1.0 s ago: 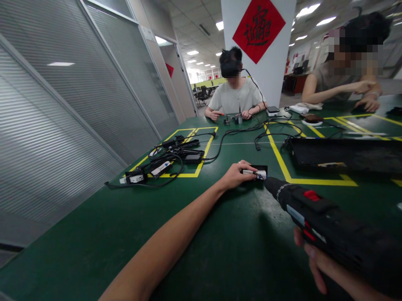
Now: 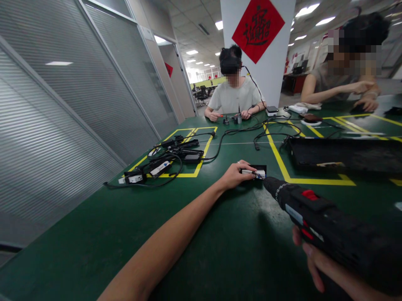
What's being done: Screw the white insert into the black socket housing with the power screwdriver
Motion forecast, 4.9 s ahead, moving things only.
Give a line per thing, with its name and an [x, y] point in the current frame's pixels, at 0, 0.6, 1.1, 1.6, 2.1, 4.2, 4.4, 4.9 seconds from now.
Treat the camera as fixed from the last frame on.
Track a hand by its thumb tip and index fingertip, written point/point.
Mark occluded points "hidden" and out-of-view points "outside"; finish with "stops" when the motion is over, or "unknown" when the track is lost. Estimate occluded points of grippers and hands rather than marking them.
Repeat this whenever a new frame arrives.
right hand: [303, 243]/[311, 274] [302, 239]/[298, 243] [306, 236]/[300, 255] [302, 235]/[300, 245] [302, 239]/[297, 243] [303, 246]/[298, 239] [300, 247]/[298, 243] [299, 251]/[296, 248]

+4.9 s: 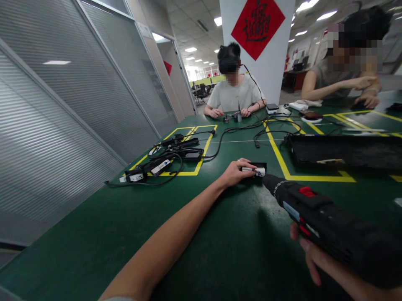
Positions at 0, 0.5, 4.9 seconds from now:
right hand: [298, 246]/[295, 243] [300, 240]/[296, 235] [302, 245]/[301, 257]

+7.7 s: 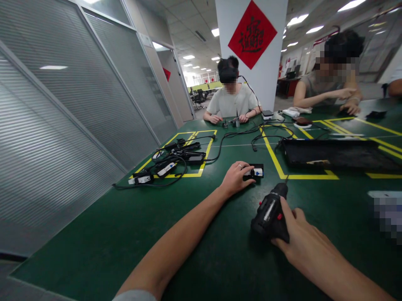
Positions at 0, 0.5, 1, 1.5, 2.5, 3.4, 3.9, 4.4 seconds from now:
black and red power screwdriver: [275, 217] [284, 209] stops
white socket insert with blue tab: [254, 172] [254, 172] [254, 172] [254, 172] [258, 159] [226, 191] [191, 196] [159, 201]
black socket housing: [255, 168] [255, 168] [255, 168] [255, 168] [222, 169] [190, 203] stops
left hand: [255, 182]/[256, 168] [256, 178]/[257, 167] [206, 182]/[209, 175] [198, 184]/[200, 179] [223, 174]/[217, 163] [228, 197]/[228, 186] unknown
right hand: [280, 235]/[282, 198] [265, 194]/[266, 177] [268, 195]/[265, 182] [267, 194]/[264, 182] [264, 162]/[264, 159] [234, 192]/[230, 186] [238, 190]/[235, 182] [238, 189]/[236, 185]

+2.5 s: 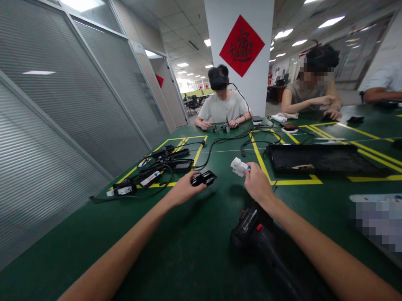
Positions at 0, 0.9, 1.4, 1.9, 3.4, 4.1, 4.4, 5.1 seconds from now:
white socket insert with blue tab: [240, 167] [204, 204] [168, 211] [133, 218] [158, 213] [153, 220] stops
black socket housing: [203, 179] [160, 222] stops
left hand: [204, 185]/[199, 173] [206, 211]/[207, 198] unknown
right hand: [246, 171]/[246, 167] [212, 205]/[208, 199] [217, 202]/[215, 194] [217, 201]/[216, 196] stops

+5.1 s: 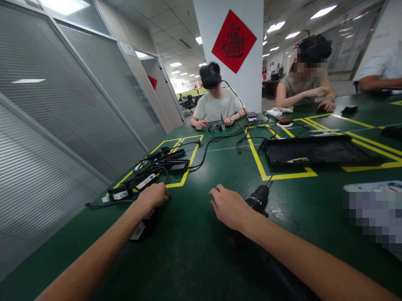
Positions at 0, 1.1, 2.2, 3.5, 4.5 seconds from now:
white socket insert with blue tab: [141, 227] [141, 227] [141, 227] [135, 214] [139, 212]
black socket housing: [150, 227] [150, 227] [150, 227] [135, 226] [141, 222]
small black plastic clip: [168, 197] hidden [130, 210] hidden hidden
right hand: [212, 201]/[212, 196] [212, 202]/[211, 197] [184, 218]/[187, 210] [131, 237]/[143, 220] [134, 235]/[143, 221]

